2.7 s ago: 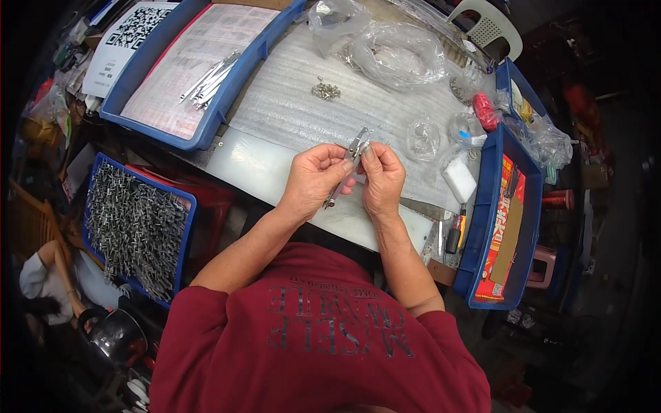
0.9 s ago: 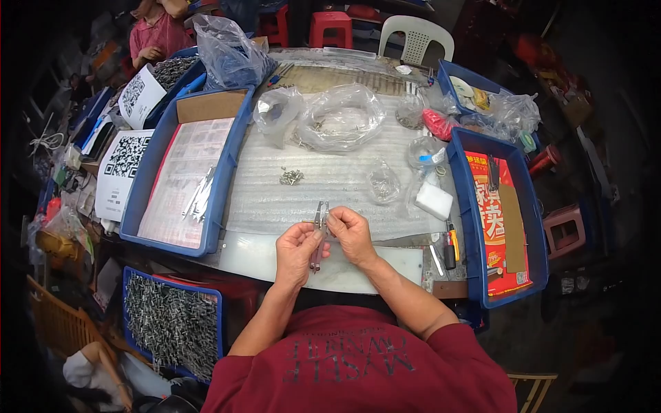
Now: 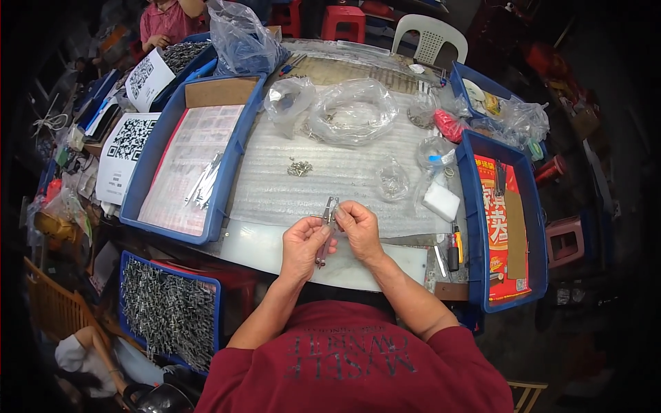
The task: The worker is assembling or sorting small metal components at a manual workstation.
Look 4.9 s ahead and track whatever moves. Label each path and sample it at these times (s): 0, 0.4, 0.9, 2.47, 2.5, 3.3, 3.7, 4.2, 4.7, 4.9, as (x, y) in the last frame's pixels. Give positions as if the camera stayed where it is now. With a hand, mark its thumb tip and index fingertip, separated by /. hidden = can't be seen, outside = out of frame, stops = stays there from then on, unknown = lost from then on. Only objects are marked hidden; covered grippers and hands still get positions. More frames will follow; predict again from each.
forked metal linkage assembly with cross pin: (327, 229) (327, 229) (327, 230) (326, 226) (325, 226) (251, 198) (172, 196) (135, 263) (156, 291) (160, 298)
left hand: (328, 229)/(326, 225) (327, 229)/(326, 226) (327, 230)/(326, 225) (325, 228)/(325, 224) (325, 227)/(324, 223) (260, 209)/(254, 197) (179, 207)/(175, 196) (141, 269)/(137, 261) (161, 296)/(157, 284) (166, 301)/(163, 288)
right hand: (338, 211)/(335, 218) (338, 211)/(336, 218) (338, 211)/(336, 218) (341, 209)/(336, 215) (342, 208)/(337, 214) (348, 206)/(341, 210) (346, 206)/(341, 209) (351, 202)/(345, 207) stops

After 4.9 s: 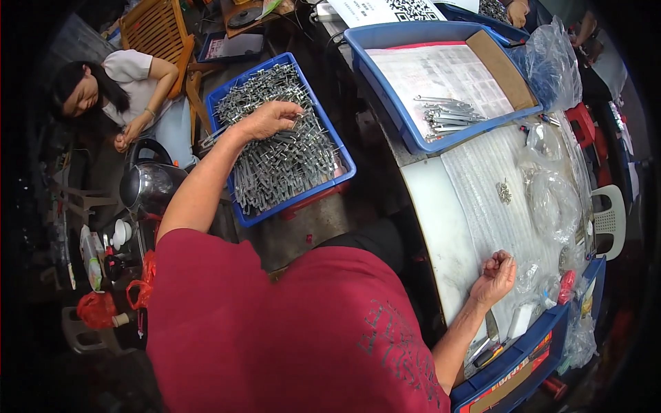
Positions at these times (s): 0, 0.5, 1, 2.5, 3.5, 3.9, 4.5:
forked metal linkage assembly with cross pin: (290, 119) (285, 128) (285, 131) (287, 131) (290, 130) (286, 133) hidden
left hand: (292, 128)/(303, 116) (286, 135)/(297, 124) (275, 131)/(296, 124) (281, 129)/(297, 125) (299, 138)/(302, 125) (287, 142)/(293, 130) (299, 130)/(302, 110)

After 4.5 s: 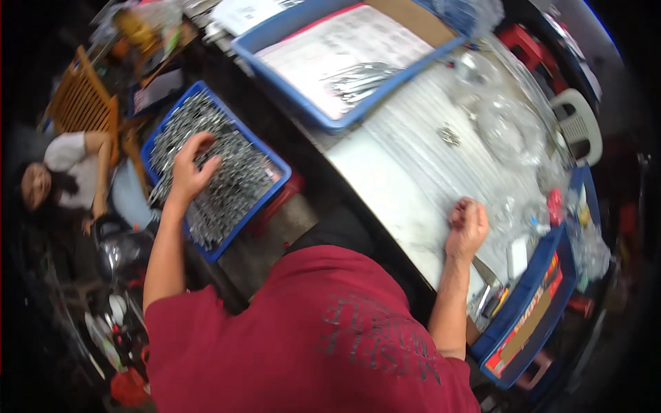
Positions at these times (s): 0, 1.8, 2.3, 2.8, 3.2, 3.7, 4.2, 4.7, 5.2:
flat silver metal strip: hidden (342, 68) (350, 48) (351, 45) (349, 41) (348, 39) (348, 39) (348, 39) (370, 5)
left hand: (217, 159)/(213, 138) (344, 72)/(338, 69) (345, 56)/(339, 52) (347, 51)/(347, 47) (344, 41)/(346, 38) (343, 41)/(345, 38) (344, 42)/(346, 40) (344, 43)/(346, 40) (372, 12)/(372, 3)
right hand: (472, 203)/(464, 203) (460, 200)/(452, 202) (458, 199)/(449, 202) (456, 198)/(447, 200) (455, 198)/(446, 199) (455, 197)/(445, 199) (454, 198)/(446, 201) (454, 197)/(445, 199) (450, 194)/(442, 198)

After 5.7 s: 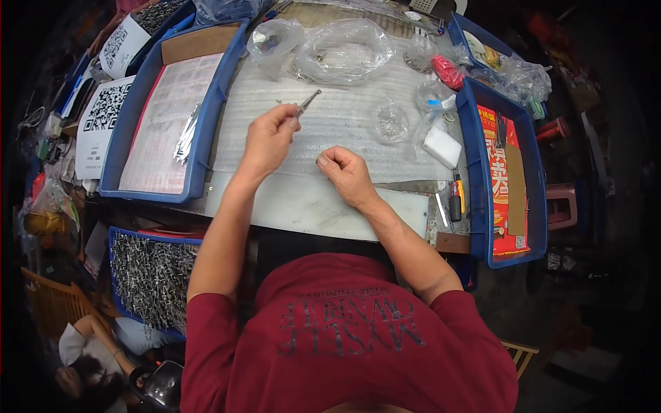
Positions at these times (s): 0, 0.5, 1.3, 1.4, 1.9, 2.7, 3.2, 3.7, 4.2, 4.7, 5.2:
flat silver metal strip: (299, 109) (304, 130) (299, 136) (299, 135) (298, 137) (292, 143) stops
small metal rivet: hidden hidden hidden hidden hidden hidden (280, 108) (333, 140) (354, 148) stops
left hand: (295, 120)/(300, 112) (302, 132)/(300, 125) (298, 138)/(294, 138) (298, 138)/(294, 138) (296, 142)/(291, 144) (272, 117)/(271, 115) (275, 114)/(276, 112) (330, 140)/(333, 139) (351, 148)/(355, 148) stops
right hand: (321, 160)/(321, 166) (322, 160)/(323, 164) (373, 147)/(376, 144) (372, 148)/(373, 147) (368, 153)/(371, 153) (369, 153)/(372, 153) (371, 151)/(371, 152) (368, 149)/(367, 149) stops

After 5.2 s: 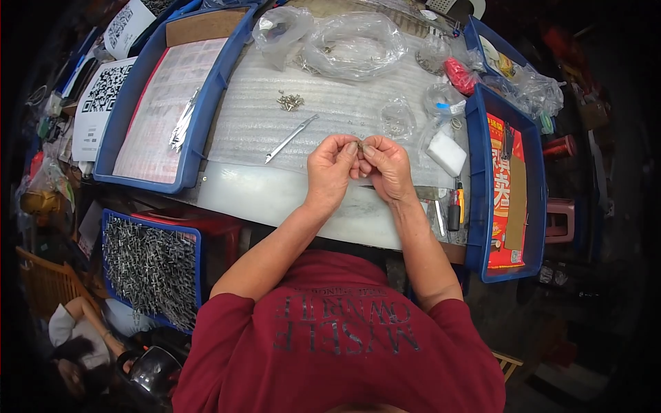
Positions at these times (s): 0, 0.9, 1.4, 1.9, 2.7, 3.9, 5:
small metal rivet: (358, 146) (321, 147) (299, 175) (299, 182) (299, 196) (368, 146) (370, 148)
left hand: (355, 145)/(359, 144) (316, 146)/(322, 143) (294, 177)/(298, 171) unknown
right hand: (367, 149)/(363, 150) (379, 239)/(374, 232) (329, 246)/(329, 238) (325, 238)/(323, 237) (343, 276)/(341, 272) (380, 153)/(374, 145) (377, 154)/(377, 146)

